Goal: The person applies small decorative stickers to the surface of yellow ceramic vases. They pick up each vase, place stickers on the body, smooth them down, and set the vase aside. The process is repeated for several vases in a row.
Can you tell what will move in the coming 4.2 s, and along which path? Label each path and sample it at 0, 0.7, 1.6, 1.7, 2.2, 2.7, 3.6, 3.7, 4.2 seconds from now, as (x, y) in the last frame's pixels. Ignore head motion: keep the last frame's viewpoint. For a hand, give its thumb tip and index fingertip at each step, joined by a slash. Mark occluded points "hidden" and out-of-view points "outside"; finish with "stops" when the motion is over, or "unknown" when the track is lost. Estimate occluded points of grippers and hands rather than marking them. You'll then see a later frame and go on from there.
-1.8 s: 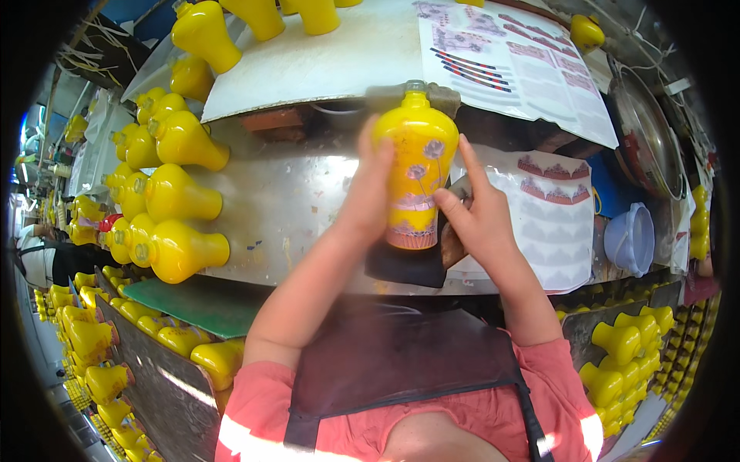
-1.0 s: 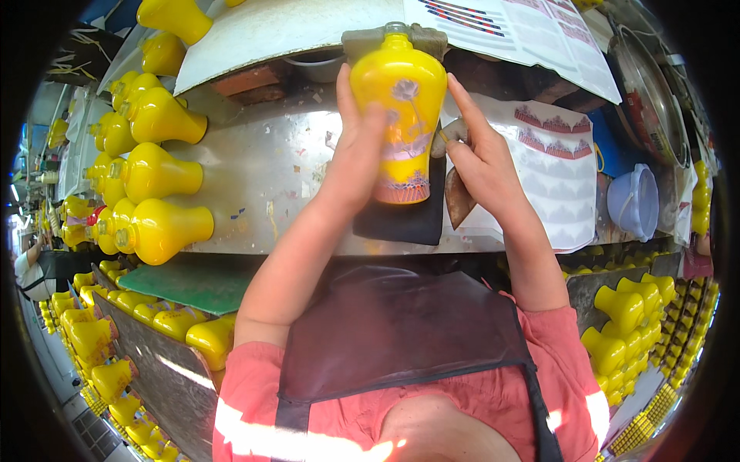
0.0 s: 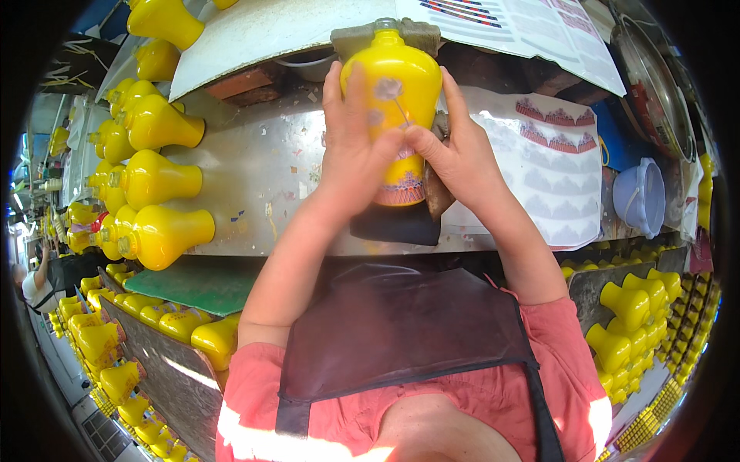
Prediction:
brown pointed scraper: (438, 192) (447, 186) (452, 175) (443, 175) (460, 153) (463, 158) (472, 180) (472, 183) (470, 187)
left hand: (396, 134)/(355, 64) (421, 146)/(345, 74) (411, 134)/(334, 71) (415, 139)/(341, 74) (424, 144)/(338, 71) (383, 98)/(344, 63) (324, 79)/(358, 63) (320, 80)/(353, 68) (310, 86)/(360, 74)
right hand: (409, 128)/(441, 73) (421, 124)/(450, 62) (427, 112)/(442, 58) (420, 109)/(437, 58) (417, 90)/(428, 56) (428, 91)/(434, 54) (436, 121)/(448, 67) (442, 124)/(450, 71) (454, 126)/(452, 78)

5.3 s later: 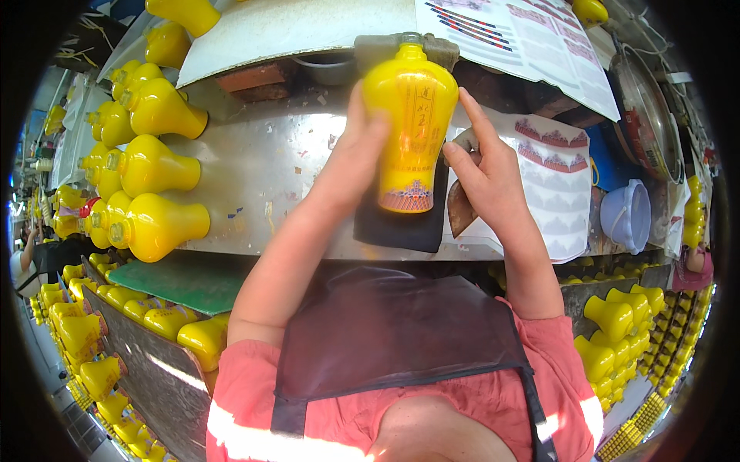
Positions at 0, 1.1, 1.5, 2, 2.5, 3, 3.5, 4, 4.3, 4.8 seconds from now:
brown pointed scraper: (461, 209) (454, 210) (447, 215) (451, 212) (456, 210) (453, 214) (449, 205) (456, 184) (464, 176) (509, 123)
left hand: (384, 107)/(377, 80) (400, 157)/(349, 98) (398, 155)/(354, 103) (404, 147)/(367, 92) (372, 136)/(354, 96) (382, 137)/(351, 95) (416, 96)/(387, 65) (396, 74)/(393, 72) (384, 70)/(397, 68) (390, 79)/(396, 72)
right hand: (452, 149)/(462, 92) (428, 151)/(447, 98) (414, 162)/(431, 111) (424, 154)/(434, 107) (429, 147)/(434, 100) (418, 163)/(436, 109) (415, 162)/(459, 83) (438, 134)/(435, 83) (438, 117)/(433, 74) (514, 67)/(503, 57)

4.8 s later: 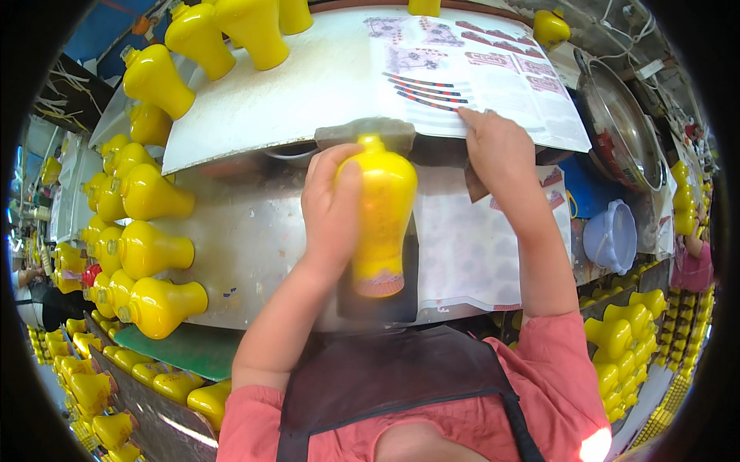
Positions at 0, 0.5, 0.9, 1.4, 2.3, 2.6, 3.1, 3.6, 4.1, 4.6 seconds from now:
yellow vase with flower decals: (377, 213) (377, 212) (377, 217) (372, 214) (389, 239) (389, 246) (387, 249) (388, 260) stops
brown pointed scraper: (476, 182) (464, 189) (483, 186) (482, 207) (452, 257) (449, 265) (450, 267) (470, 278) (460, 278) (462, 281)
dark blue and red decal strip: (430, 104) (439, 115) (462, 126) (395, 145) (409, 188) (410, 199) (404, 204) (403, 217) (399, 218) (397, 219)
left hand: (352, 167)/(359, 155) (340, 163)/(351, 149) (335, 161)/(366, 153) (360, 146)/(371, 152) (379, 186)/(367, 185) (378, 198)/(368, 199) (375, 205)/(365, 203) (375, 217)/(365, 214) (368, 219)/(367, 210) (367, 207)/(366, 200)
right hand: (476, 125)/(465, 114) (460, 142)/(450, 155) (472, 126)/(464, 138) (429, 137)/(434, 155) (439, 186)/(445, 189) (438, 190)/(446, 195) (435, 192)/(437, 191) (436, 205)/(416, 187) (417, 213)/(410, 191) (415, 220)/(414, 195)

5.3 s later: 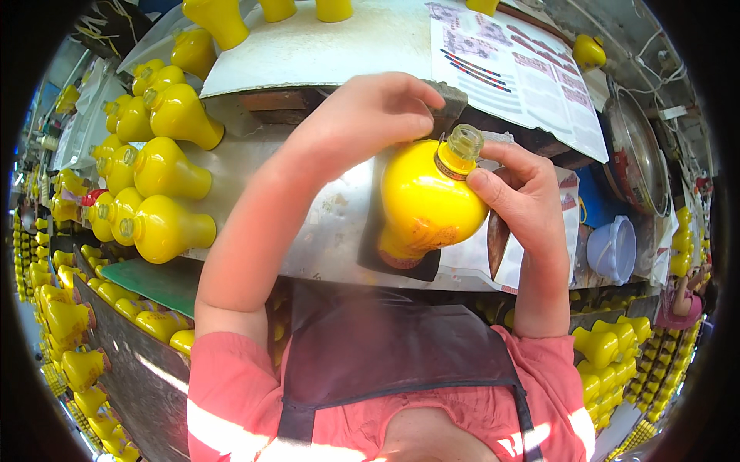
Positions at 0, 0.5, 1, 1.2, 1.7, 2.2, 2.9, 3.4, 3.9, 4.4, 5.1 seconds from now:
yellow vase with flower decals: (430, 202) (430, 204) (426, 204) (430, 209) (429, 216) (431, 214) (410, 189) (419, 186) (424, 181) (420, 179) (420, 176)
brown pointed scraper: (497, 237) (495, 236) (488, 239) (493, 244) (474, 251) (479, 257) (473, 226) (479, 222) (479, 220) (476, 211) (472, 202)
dark blue and red decal strip: (449, 172) (450, 169) (441, 169) (457, 179) (455, 182) (454, 186) (416, 162) (435, 149) (432, 144) (430, 141) (430, 134)
left hand: (432, 124)/(436, 110) (425, 171)/(428, 144) (448, 145)/(450, 115) (465, 156)/(456, 123) (444, 174)/(435, 158) (433, 176)/(432, 160) (395, 161)/(414, 110) (420, 157)/(420, 112) (425, 147)/(423, 103) (416, 147)/(419, 102) (420, 137)/(430, 90)
right hand: (469, 176)/(464, 155) (466, 170)/(460, 152) (464, 169)/(473, 166) (469, 168)/(468, 167) (464, 173)/(465, 172) (479, 176)/(472, 166) (439, 151)/(440, 133) (454, 144)/(440, 135) (460, 139)/(443, 128) (448, 136)/(438, 130) (453, 125)/(456, 127)

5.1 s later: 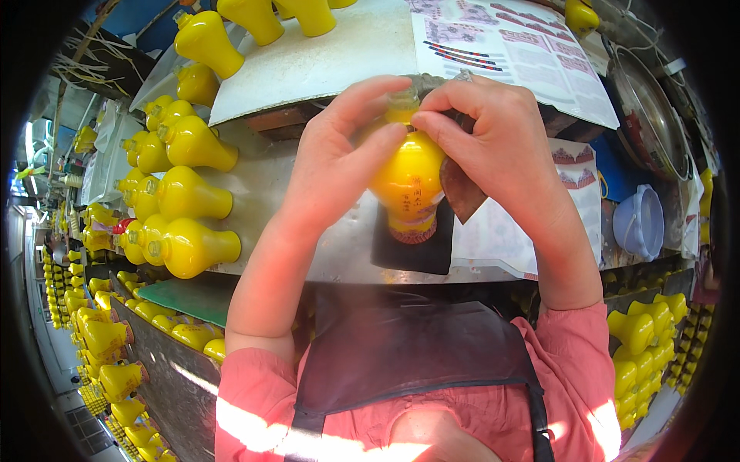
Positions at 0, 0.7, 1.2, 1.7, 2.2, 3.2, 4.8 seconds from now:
yellow vase with flower decals: (407, 171) (412, 169) (409, 169) (411, 167) (409, 177) (410, 195) (413, 193)
brown pointed scraper: (462, 189) (479, 184) (474, 185) (477, 191) (474, 190) (467, 243) (446, 271)
dark blue and red decal strip: (409, 128) (417, 129) (412, 131) (407, 126) (407, 137) (412, 155) (423, 165)
left hand: (400, 133)/(403, 85) (406, 136)/(406, 88) (407, 132)/(394, 95) (401, 116)/(398, 87) (400, 112)/(403, 100) (413, 136)/(407, 117) (404, 149)/(403, 128)
right hand: (428, 115)/(435, 116) (438, 116)/(437, 114) (423, 124)/(419, 120) (431, 118)/(429, 117) (431, 128)/(436, 129) (448, 185)/(442, 162) (440, 211)/(421, 204)

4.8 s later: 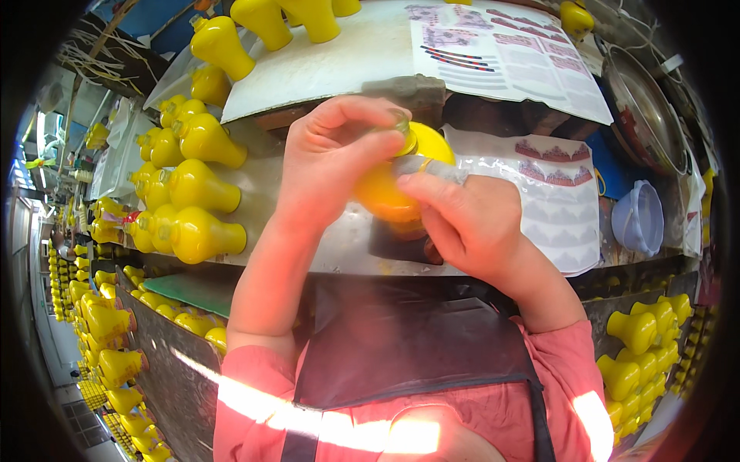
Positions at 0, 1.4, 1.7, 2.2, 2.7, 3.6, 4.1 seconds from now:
brown pointed scraper: (435, 249) (461, 190) (461, 192) (459, 218) (478, 175) (461, 240) (484, 170)
dark blue and red decal strip: (412, 150) (394, 136) (397, 136) (399, 141) (413, 167) (418, 141) (418, 156)
left hand: (394, 136)/(392, 117) (387, 134)/(383, 87) (385, 132)/(386, 88) (393, 118)/(390, 98) (405, 173)/(384, 99) (399, 142)/(412, 116) (424, 179)/(408, 96)
right hand: (430, 194)/(410, 184) (404, 128)/(409, 116) (412, 127)/(412, 117) (433, 146)/(424, 127) (386, 108)/(370, 115) (457, 155)/(451, 138) (413, 97)/(403, 110)

